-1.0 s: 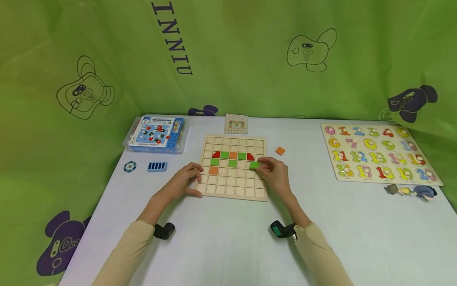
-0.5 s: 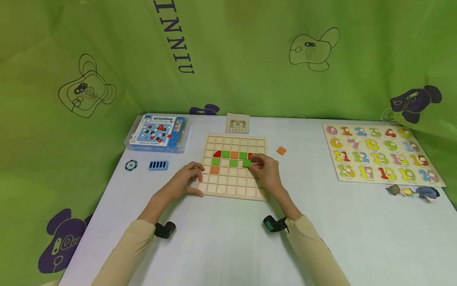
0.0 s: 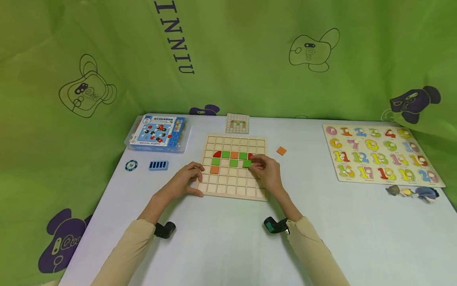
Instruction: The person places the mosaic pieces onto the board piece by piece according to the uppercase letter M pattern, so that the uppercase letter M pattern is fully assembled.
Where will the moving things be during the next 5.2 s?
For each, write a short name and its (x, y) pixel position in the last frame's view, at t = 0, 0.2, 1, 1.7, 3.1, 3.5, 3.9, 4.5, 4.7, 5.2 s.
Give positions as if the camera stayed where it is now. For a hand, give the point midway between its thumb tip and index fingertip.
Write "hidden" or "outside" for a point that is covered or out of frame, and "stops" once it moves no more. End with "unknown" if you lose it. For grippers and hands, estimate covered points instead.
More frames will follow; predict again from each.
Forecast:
orange square mosaic tile: (281, 151) (281, 151) (281, 151) (281, 151) (280, 151) (281, 155) (278, 160) (274, 167) (268, 171) (259, 173)
right hand: (250, 164) (252, 163) (256, 164) (258, 163) (284, 152) (286, 156) (283, 161) (279, 168) (273, 172) (262, 175)

